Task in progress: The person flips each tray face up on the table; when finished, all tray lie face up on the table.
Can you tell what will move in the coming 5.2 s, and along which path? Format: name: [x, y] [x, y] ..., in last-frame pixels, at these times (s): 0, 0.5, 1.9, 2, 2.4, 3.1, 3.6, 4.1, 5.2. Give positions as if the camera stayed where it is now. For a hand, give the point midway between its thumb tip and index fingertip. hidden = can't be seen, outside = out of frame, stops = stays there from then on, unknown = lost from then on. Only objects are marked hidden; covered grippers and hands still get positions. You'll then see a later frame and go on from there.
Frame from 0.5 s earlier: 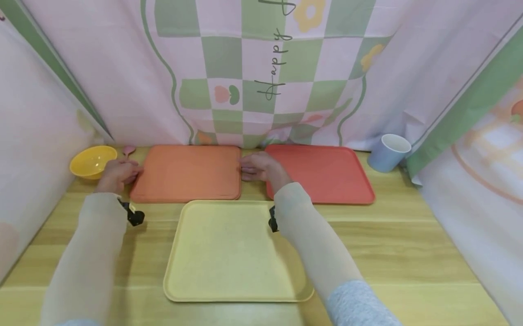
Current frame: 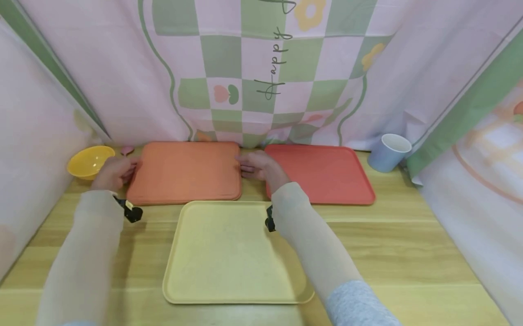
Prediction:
orange tray: [187, 172] [190, 167] [198, 161] [198, 160] [198, 158] [207, 152] [210, 154] [212, 157] [216, 164]
right hand: [248, 157] [247, 152] [261, 118] [261, 118] [260, 120] [278, 117] [280, 130] [277, 129] [279, 143]

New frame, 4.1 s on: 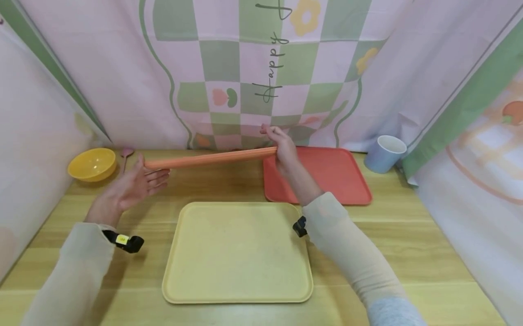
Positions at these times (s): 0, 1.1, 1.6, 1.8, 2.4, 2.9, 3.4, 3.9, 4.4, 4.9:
orange tray: [212, 158] [216, 165] [215, 167] [215, 166] [216, 168] [212, 171] [207, 170] [201, 168] stops
left hand: [162, 159] [170, 162] [174, 164] [174, 164] [176, 167] [174, 171] [168, 171] [163, 167] [163, 165] [161, 164]
right hand: [274, 131] [276, 145] [278, 148] [277, 147] [278, 149] [276, 156] [270, 159] [262, 160] [260, 162] [260, 165]

